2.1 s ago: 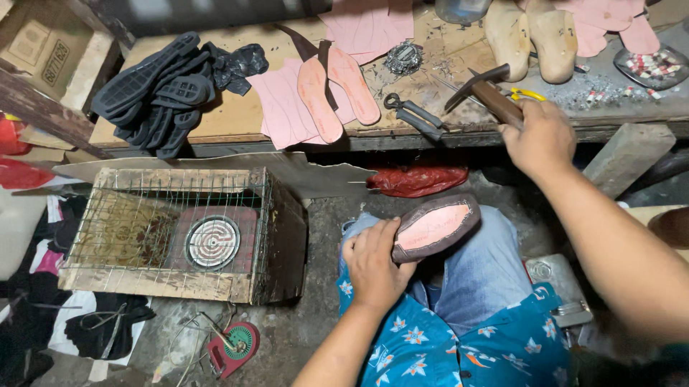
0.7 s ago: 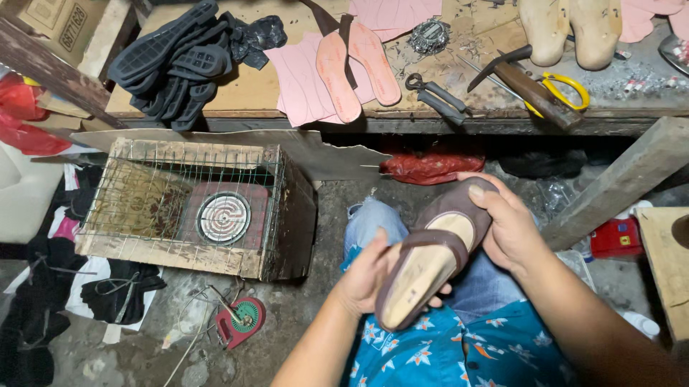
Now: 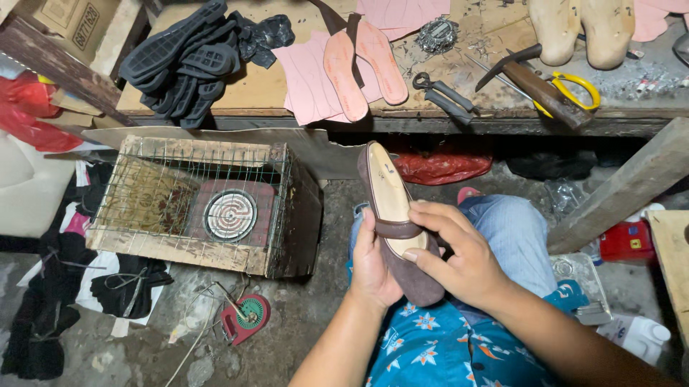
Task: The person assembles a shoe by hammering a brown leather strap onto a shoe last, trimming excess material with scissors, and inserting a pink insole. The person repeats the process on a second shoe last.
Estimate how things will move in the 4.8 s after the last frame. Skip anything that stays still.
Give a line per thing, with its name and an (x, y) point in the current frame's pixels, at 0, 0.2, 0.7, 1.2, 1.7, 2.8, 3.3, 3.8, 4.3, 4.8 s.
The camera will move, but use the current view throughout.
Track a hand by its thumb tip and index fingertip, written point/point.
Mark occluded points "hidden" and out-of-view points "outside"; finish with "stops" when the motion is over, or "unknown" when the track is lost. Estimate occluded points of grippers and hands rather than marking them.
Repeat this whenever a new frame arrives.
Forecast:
brown strap shoe on a last: (396, 224) (397, 224) (409, 229) (425, 227) (453, 251) (462, 228) (456, 225) stops
left hand: (364, 210)/(407, 198) (360, 210)/(411, 204) (372, 214)/(421, 202) (386, 205)/(449, 207) (407, 220)/(464, 233) (384, 226)/(402, 211) (363, 207)/(384, 190) (361, 201)/(390, 205) (383, 206)/(403, 198) (376, 208)/(401, 195)
right hand: (413, 257)/(413, 216) (418, 264)/(419, 214) (427, 265)/(435, 197) (481, 215)/(468, 180) (519, 176)/(479, 152) (545, 186)/(519, 185) (554, 213)/(498, 206) (538, 213)/(491, 219) (529, 210)/(488, 237) (526, 209)/(483, 236)

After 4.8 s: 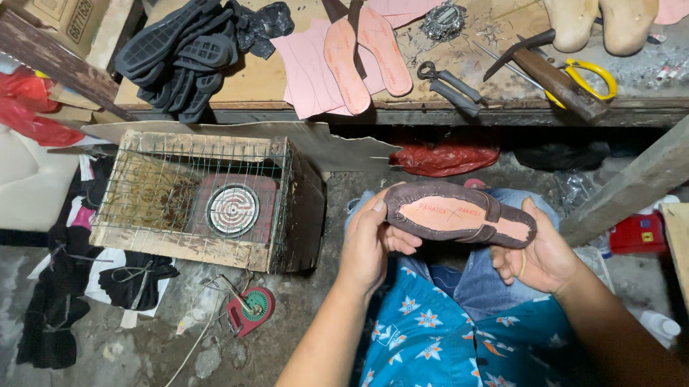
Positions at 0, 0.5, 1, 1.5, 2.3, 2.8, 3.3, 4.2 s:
brown strap shoe on a last: (460, 215) (476, 224) (470, 219) (448, 145) (412, 150) (405, 166) (412, 162) hidden
left hand: (380, 202)/(405, 188) (437, 233)/(437, 200) (410, 203)/(413, 184) (417, 189)/(421, 165) (428, 205)/(414, 171) (400, 180)/(408, 156) (384, 166)/(414, 138) unknown
right hand: (534, 201)/(489, 229) (538, 201)/(493, 217) (548, 224)/(494, 209) (469, 203)/(475, 162) (434, 235)/(450, 184) (421, 243)/(433, 192) (429, 240)/(455, 175) unknown

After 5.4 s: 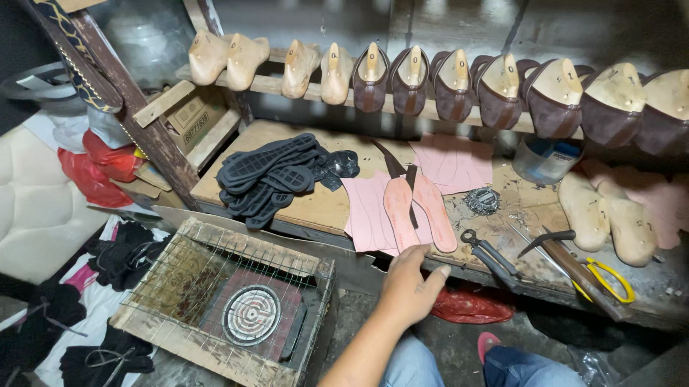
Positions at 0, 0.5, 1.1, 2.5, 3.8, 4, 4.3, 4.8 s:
bare wooden shoe last: (630, 227) (630, 227) (630, 227) (651, 225) outside (514, 386) outside outside
left hand: (442, 269)/(425, 246) (461, 298)/(444, 275) (426, 369)/(414, 341) (425, 341)/(409, 335) outside/(474, 355) outside/(473, 354) outside/(472, 350) outside/(471, 350)

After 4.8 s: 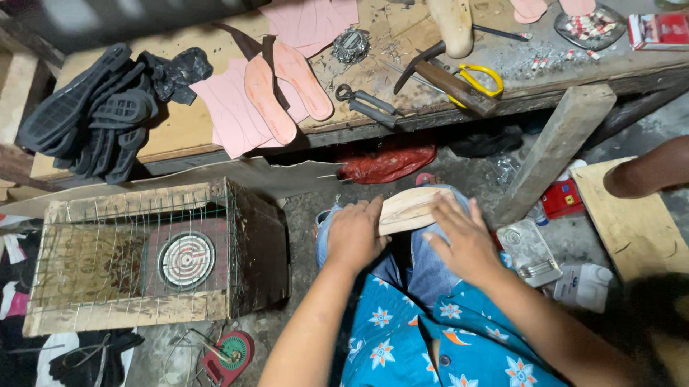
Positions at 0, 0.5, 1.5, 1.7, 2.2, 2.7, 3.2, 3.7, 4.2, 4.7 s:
hammer with wooden handle: (447, 83) (447, 83) (447, 83) (447, 83) (447, 83) (443, 77) (444, 174) (455, 199) (484, 185) (479, 188)
bare wooden shoe last: (409, 211) (411, 208) (376, 238) (377, 237) (382, 230) (379, 235) stops
pink and brown insole: (268, 100) (268, 100) (268, 99) (265, 99) (305, 151) (337, 223) (342, 222) (367, 243) (351, 226) (355, 228)
left hand: (385, 239)/(379, 197) (387, 241)/(380, 197) (292, 138)/(303, 141) (283, 131)/(291, 135) (312, 207)/(299, 187) (306, 237)/(299, 223) (300, 189)/(310, 180) (336, 202)/(347, 194) (364, 224)/(363, 217) (337, 202)/(334, 189)
right hand: (433, 236)/(435, 209) (422, 230)/(420, 205) (431, 232)/(434, 209) (430, 231)/(431, 208) (437, 214)/(442, 182) (453, 103)/(471, 83) (445, 188)/(433, 173) (456, 218)/(442, 208) (478, 210)/(464, 200) (474, 209)/(462, 198)

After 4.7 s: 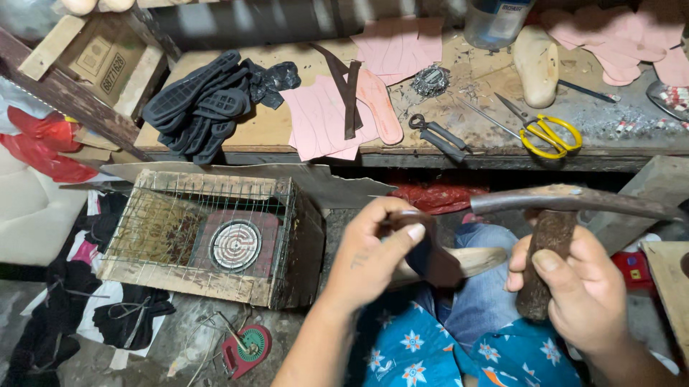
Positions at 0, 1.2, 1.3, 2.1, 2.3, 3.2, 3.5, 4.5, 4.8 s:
hammer with wooden handle: (551, 239) (504, 252) (529, 251) (509, 268) (497, 254) (550, 247) (573, 248) (518, 258) (509, 264)
pink and brown insole: (428, 249) (367, 190) (370, 192) (404, 266) (417, 276) (423, 271) (437, 270) (348, 188) (360, 193)
left hand: (407, 222)/(405, 210) (415, 243)/(416, 234) (421, 250)/(423, 240) (365, 215)/(374, 207) (390, 231)/(400, 225) (432, 264)/(434, 258) (445, 276)/(447, 269) (394, 223)/(392, 213) (405, 233)/(406, 228)
right hand: (541, 258)/(528, 245) (506, 272)/(495, 250) (510, 272)/(496, 249) (507, 287)/(492, 271) (512, 273)/(494, 259) (549, 269)/(528, 249) (553, 264)/(535, 249) (515, 277)/(505, 255) (501, 283)/(492, 261)

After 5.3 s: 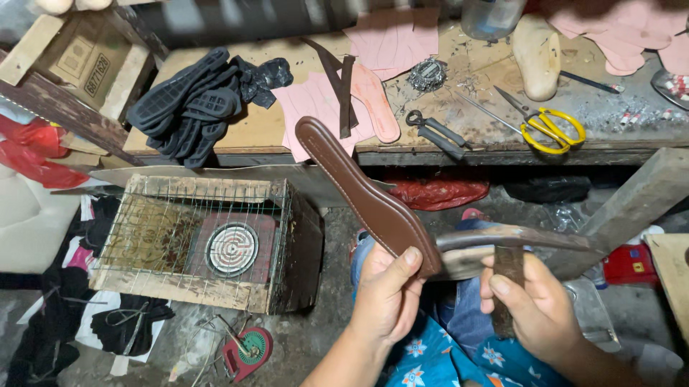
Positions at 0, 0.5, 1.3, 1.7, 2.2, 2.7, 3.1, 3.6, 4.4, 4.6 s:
hammer with wooden handle: (509, 267) (518, 259) (517, 118) (532, 128) stops
bare wooden shoe last: (456, 263) (456, 263) (456, 263) (456, 263) (451, 262) (420, 264) (417, 266) (418, 267) (440, 233) (440, 238)
pink and brown insole: (369, 199) (388, 204) (414, 211) (433, 215) (517, 211) (439, 238) (426, 243) (425, 245) (433, 252) (425, 258)
left hand: (415, 251)/(415, 233) (428, 264)/(429, 244) (429, 271)/(428, 257) (446, 278)/(444, 263) (412, 289)/(409, 245) (409, 267)/(402, 231) (409, 269)/(402, 231) (406, 265)/(399, 232) (378, 271)/(379, 251) (372, 274)/(372, 253)
right hand: (502, 286)/(490, 266) (508, 276)/(493, 261) (521, 138)/(532, 117) (496, 162)/(498, 145) (521, 204)/(496, 192) (459, 254)/(451, 216) (446, 262)/(434, 226) (441, 265)/(430, 228) (501, 252)/(502, 235) (489, 261)/(489, 242)

